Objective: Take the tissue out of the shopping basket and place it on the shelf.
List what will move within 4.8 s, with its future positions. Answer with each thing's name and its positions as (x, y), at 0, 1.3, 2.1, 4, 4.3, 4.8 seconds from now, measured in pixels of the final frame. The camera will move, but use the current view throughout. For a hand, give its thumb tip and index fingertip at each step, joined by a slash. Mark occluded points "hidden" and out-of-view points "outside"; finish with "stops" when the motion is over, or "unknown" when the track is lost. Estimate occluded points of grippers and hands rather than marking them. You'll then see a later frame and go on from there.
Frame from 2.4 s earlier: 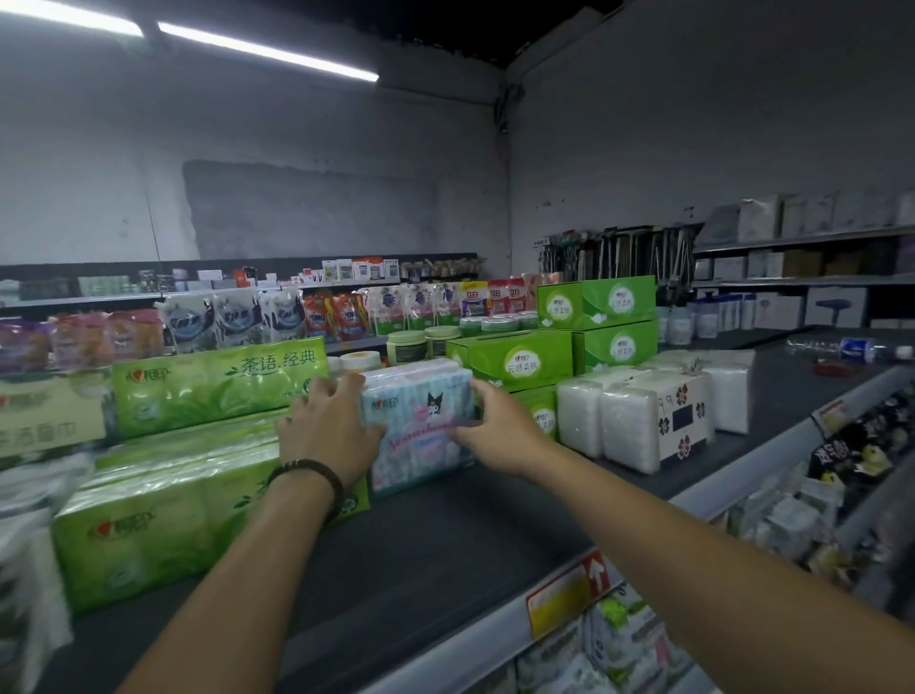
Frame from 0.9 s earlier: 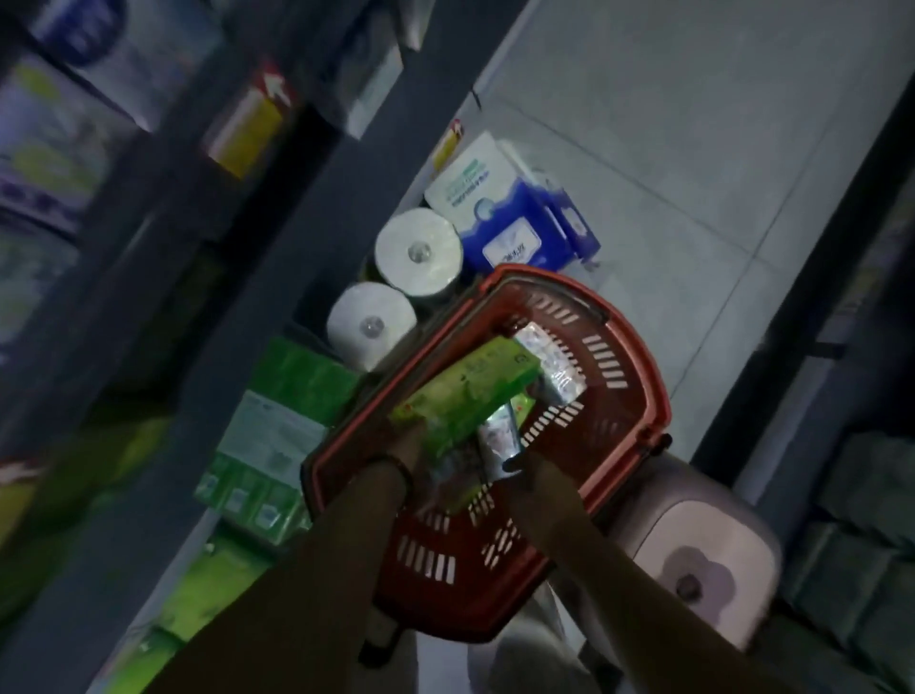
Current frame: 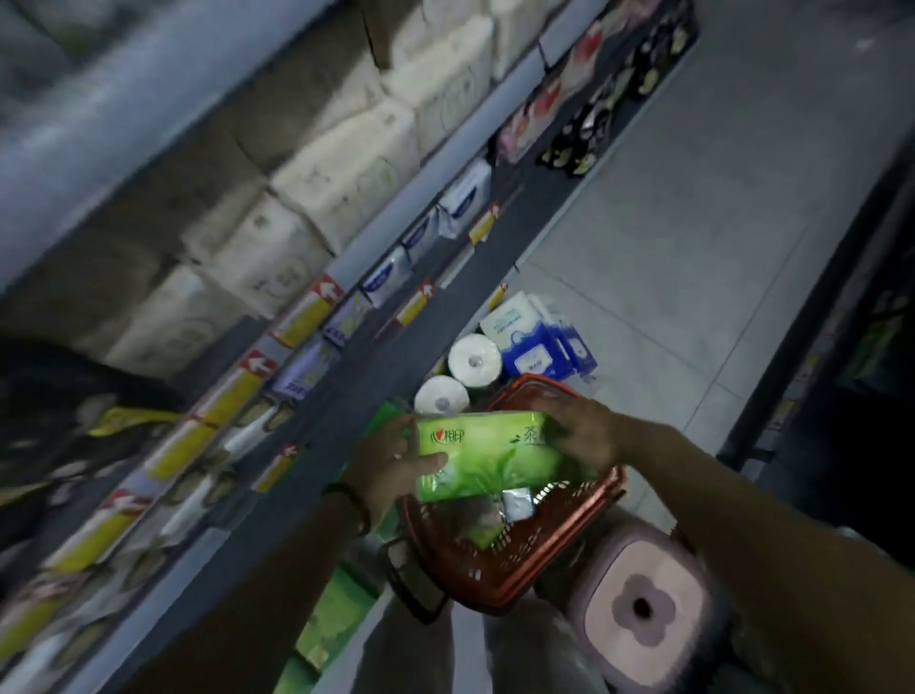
blue cartoon tissue pack: hidden hidden hidden (462, 487) (469, 487) (483, 424)

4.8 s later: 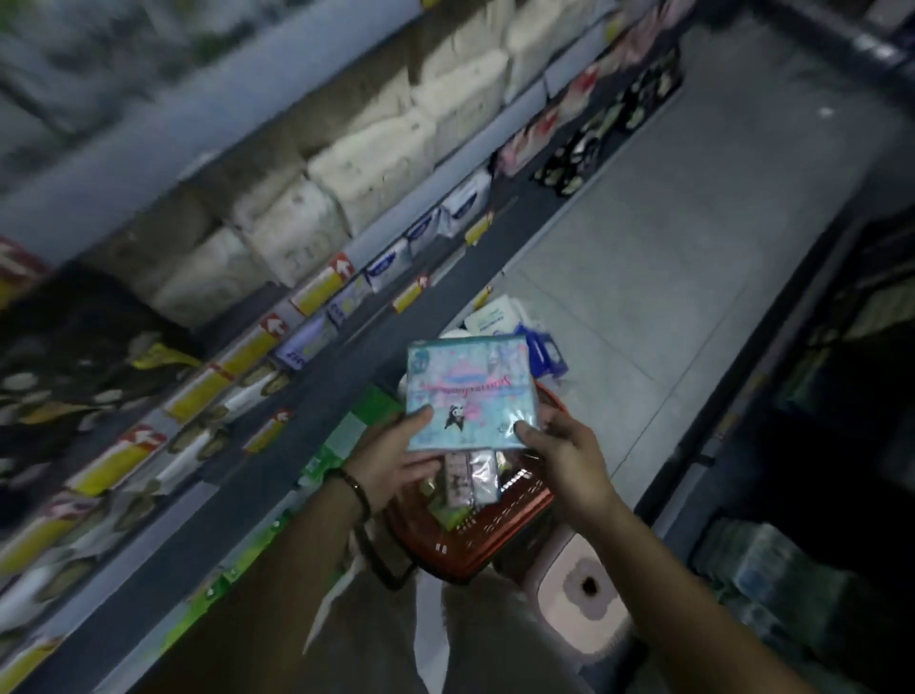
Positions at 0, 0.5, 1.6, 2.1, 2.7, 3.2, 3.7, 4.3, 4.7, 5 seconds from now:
blue cartoon tissue pack: (470, 392) (431, 295) hidden hidden hidden hidden hidden hidden hidden hidden
blue cartoon tissue pack: (472, 477) (472, 477) (472, 477) (472, 477) (472, 477) (472, 477) (472, 477) (487, 462) (491, 402) (490, 295)
left hand: (435, 414)/(441, 414) (325, 258)/(356, 259) unknown
right hand: (517, 436)/(513, 425) (521, 279)/(562, 207) unknown

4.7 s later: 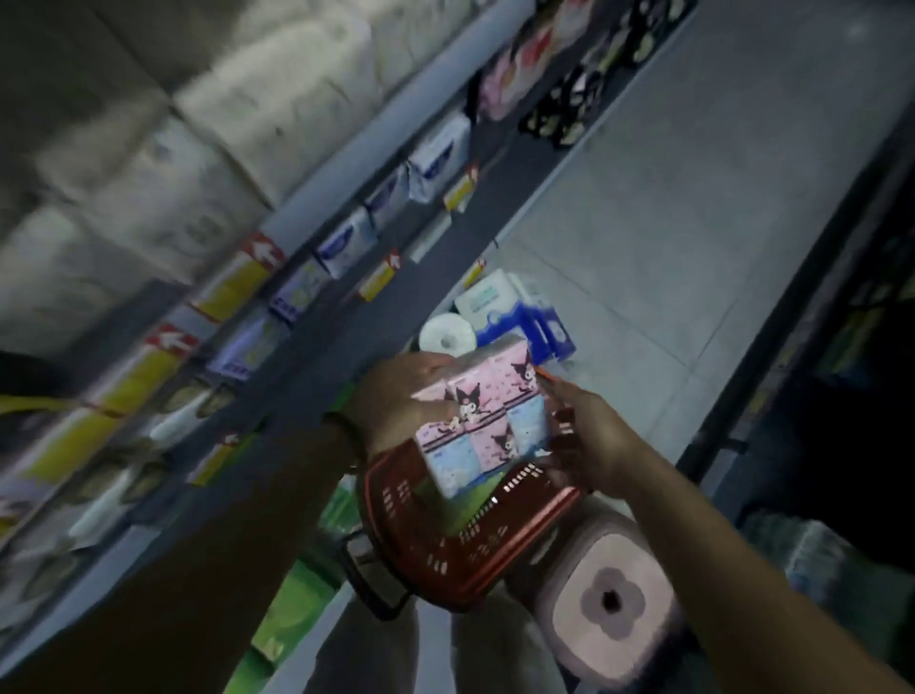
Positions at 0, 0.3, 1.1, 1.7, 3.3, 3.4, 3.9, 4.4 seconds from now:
blue cartoon tissue pack: (482, 418) (443, 293) hidden hidden hidden hidden hidden hidden
long green tissue pack: (475, 504) (475, 504) (475, 504) (475, 504) (475, 504) (475, 504) (475, 504) (477, 460)
left hand: (463, 414)/(452, 366) (397, 357)/(378, 221) unknown
right hand: (541, 374)/(529, 411) (579, 175)/(504, 329) unknown

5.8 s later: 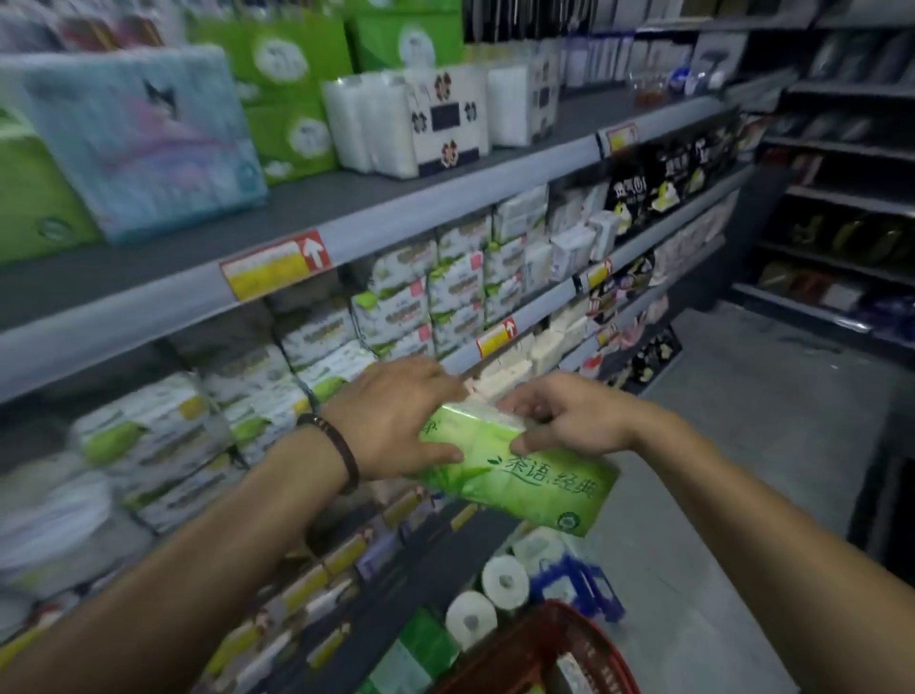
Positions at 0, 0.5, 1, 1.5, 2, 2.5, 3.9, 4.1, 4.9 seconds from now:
long green tissue pack: (520, 469) (263, 316) outside outside outside hidden hidden hidden hidden
blue cartoon tissue pack: (572, 674) (572, 674) (572, 674) (572, 674) (572, 674) (572, 674) (558, 673) (548, 647) (511, 451)
left hand: (469, 453)/(470, 387) (214, 305)/(222, 254) outside outside outside (424, 559)/(413, 568) unknown
right hand: (510, 446)/(498, 424) (299, 293)/(248, 230) outside outside outside (473, 491)/(480, 511) (564, 670)/(579, 692) (566, 649)/(568, 666) (548, 443)/(542, 419)

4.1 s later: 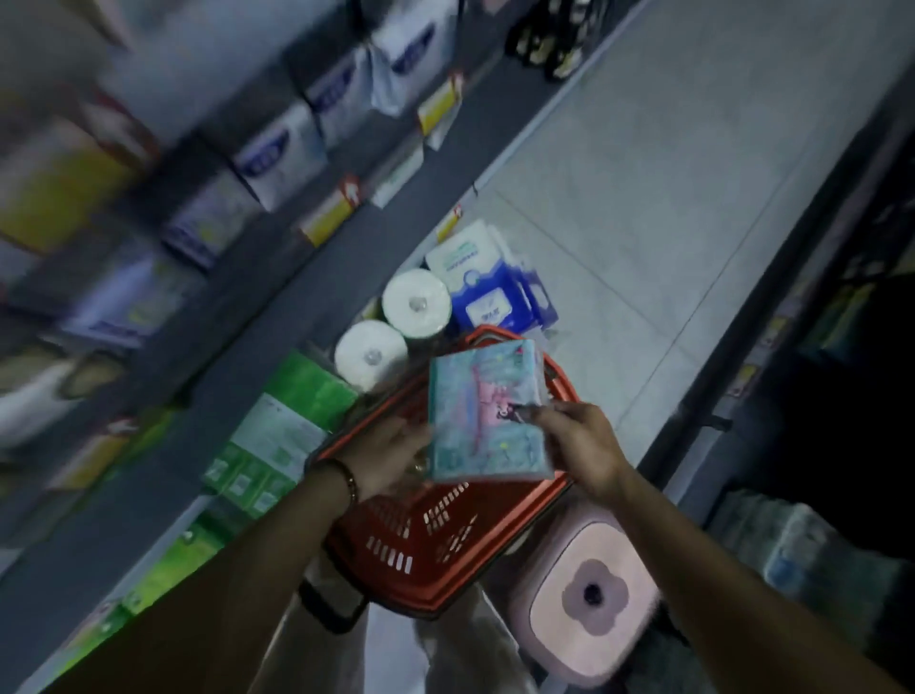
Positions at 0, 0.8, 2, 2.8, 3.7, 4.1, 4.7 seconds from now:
long green tissue pack: (428, 450) (428, 450) (428, 450) (428, 450) (428, 450) (436, 446) (450, 438)

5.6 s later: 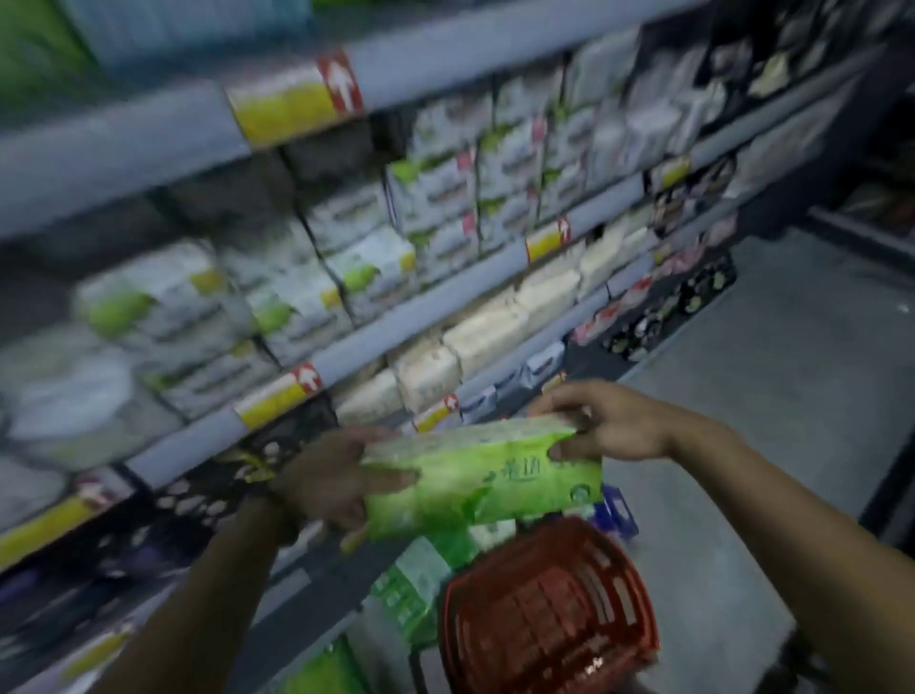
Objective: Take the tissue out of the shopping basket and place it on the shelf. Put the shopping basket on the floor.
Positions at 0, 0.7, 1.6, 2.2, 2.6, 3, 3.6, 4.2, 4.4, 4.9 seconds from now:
long green tissue pack: (482, 479) outside outside outside hidden hidden hidden hidden hidden hidden
red shopping basket: (546, 608) (546, 608) (546, 608) (546, 608) (546, 608) (544, 624) (550, 631) (481, 665) (435, 691) outside
left hand: (407, 476)/(402, 459) outside outside (248, 473)/(251, 461) (459, 645)/(455, 660) (502, 613)/(487, 589) (503, 579)/(494, 559) (394, 616)/(381, 616) (326, 680)/(320, 672) outside
right hand: (551, 448)/(539, 425) outside outside (314, 412)/(320, 368) (541, 598)/(540, 592) (575, 672)/(580, 677) outside (541, 692)/outside outside outside

